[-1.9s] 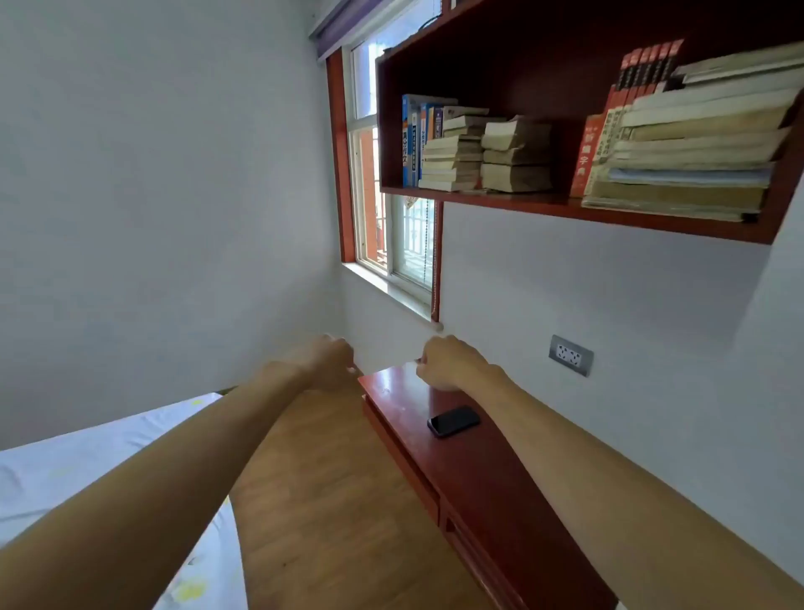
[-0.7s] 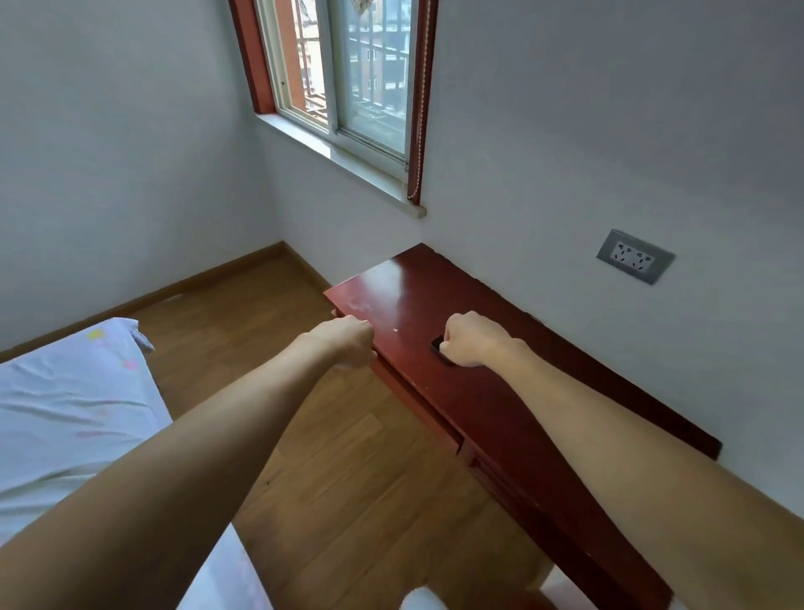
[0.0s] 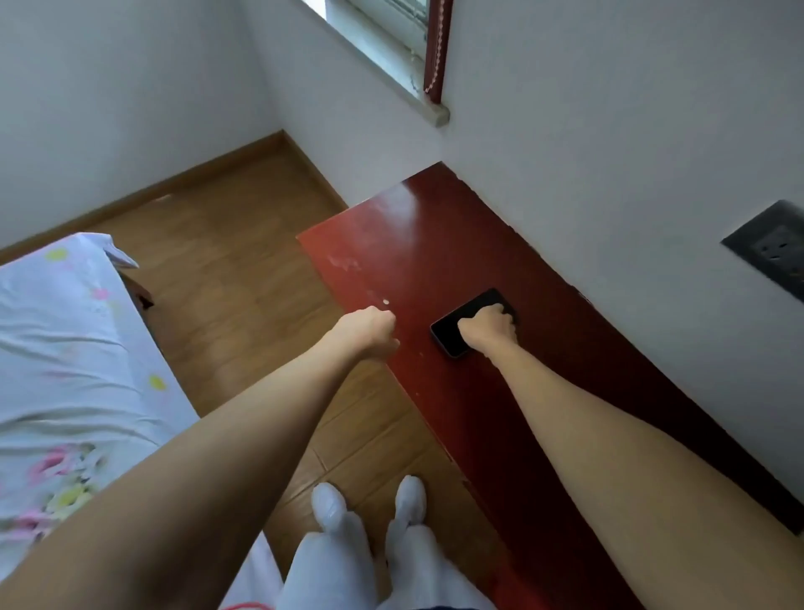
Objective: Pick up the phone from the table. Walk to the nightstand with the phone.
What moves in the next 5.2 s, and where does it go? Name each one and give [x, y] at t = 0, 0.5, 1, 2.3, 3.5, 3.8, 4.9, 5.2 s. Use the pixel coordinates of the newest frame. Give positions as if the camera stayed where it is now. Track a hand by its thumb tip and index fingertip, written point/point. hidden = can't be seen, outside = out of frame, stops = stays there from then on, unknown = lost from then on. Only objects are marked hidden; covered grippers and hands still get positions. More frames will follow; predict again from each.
black phone with blue case: [467, 318] [476, 309] [456, 314] [11, 155] outside outside outside outside
left hand: [391, 337]/[380, 344] [382, 350]/[377, 357] [338, 320]/[337, 330] outside outside outside outside outside
right hand: [467, 325]/[497, 314] [442, 300]/[505, 312] [425, 304]/[486, 313] outside outside outside outside outside

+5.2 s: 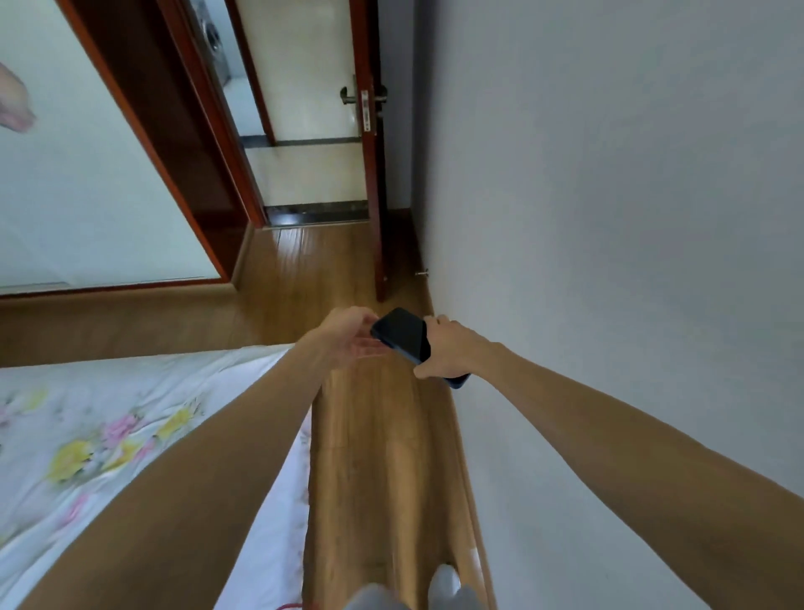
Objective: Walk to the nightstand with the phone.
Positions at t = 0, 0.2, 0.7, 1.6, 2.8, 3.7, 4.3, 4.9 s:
black phone with blue case: [416, 343] [399, 298] [362, 204] [270, 140] outside outside outside outside
left hand: [378, 323]/[382, 324] [362, 281]/[365, 280] [330, 189]/[334, 192] [246, 136]/[248, 140] outside outside outside outside
right hand: [413, 372]/[425, 325] [399, 322]/[406, 283] [362, 219]/[367, 198] [279, 147]/[271, 137] [11, 160]/outside outside outside outside

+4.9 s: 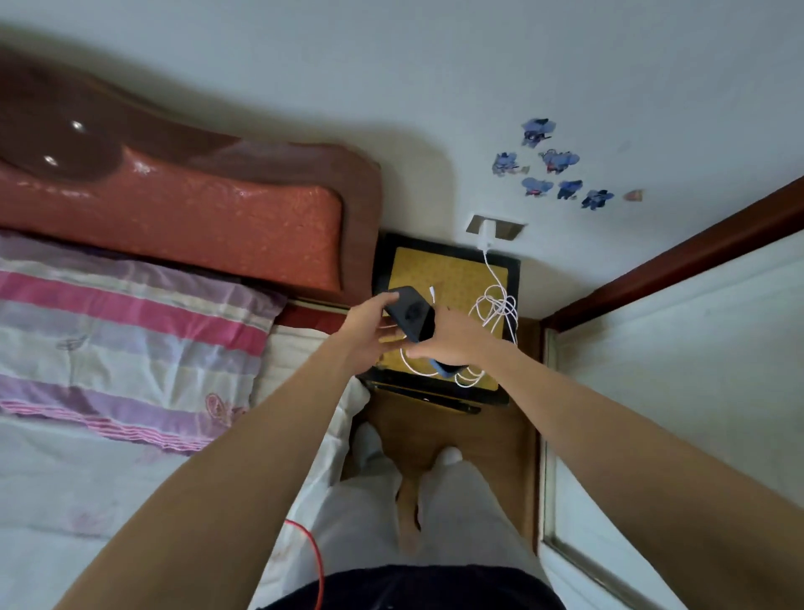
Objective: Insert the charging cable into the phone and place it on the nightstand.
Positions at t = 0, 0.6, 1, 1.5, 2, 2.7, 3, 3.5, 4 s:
black phone with blue case: [421, 325] [392, 332] [386, 333] [381, 322] [400, 306] [422, 308] [421, 314] [426, 325] [428, 327]
white charging cable: [494, 312] [494, 312] [494, 312] [494, 314] [498, 297] [516, 300] [517, 304] stops
left hand: [399, 299]/[404, 307] [394, 303]/[399, 312] [384, 306]/[388, 312] [373, 297]/[379, 303] [381, 292]/[405, 292] [404, 286]/[422, 288] [418, 280]/[437, 294] [429, 294]/[449, 310] [436, 292]/[448, 312]
right hand: [405, 354]/[424, 338] [432, 306]/[436, 315] [425, 325]/[420, 301] [433, 305]/[426, 302] [454, 300]/[447, 294] [470, 316]/[459, 328] [468, 344]/[463, 368] [461, 367]/[454, 382] [464, 359]/[464, 379]

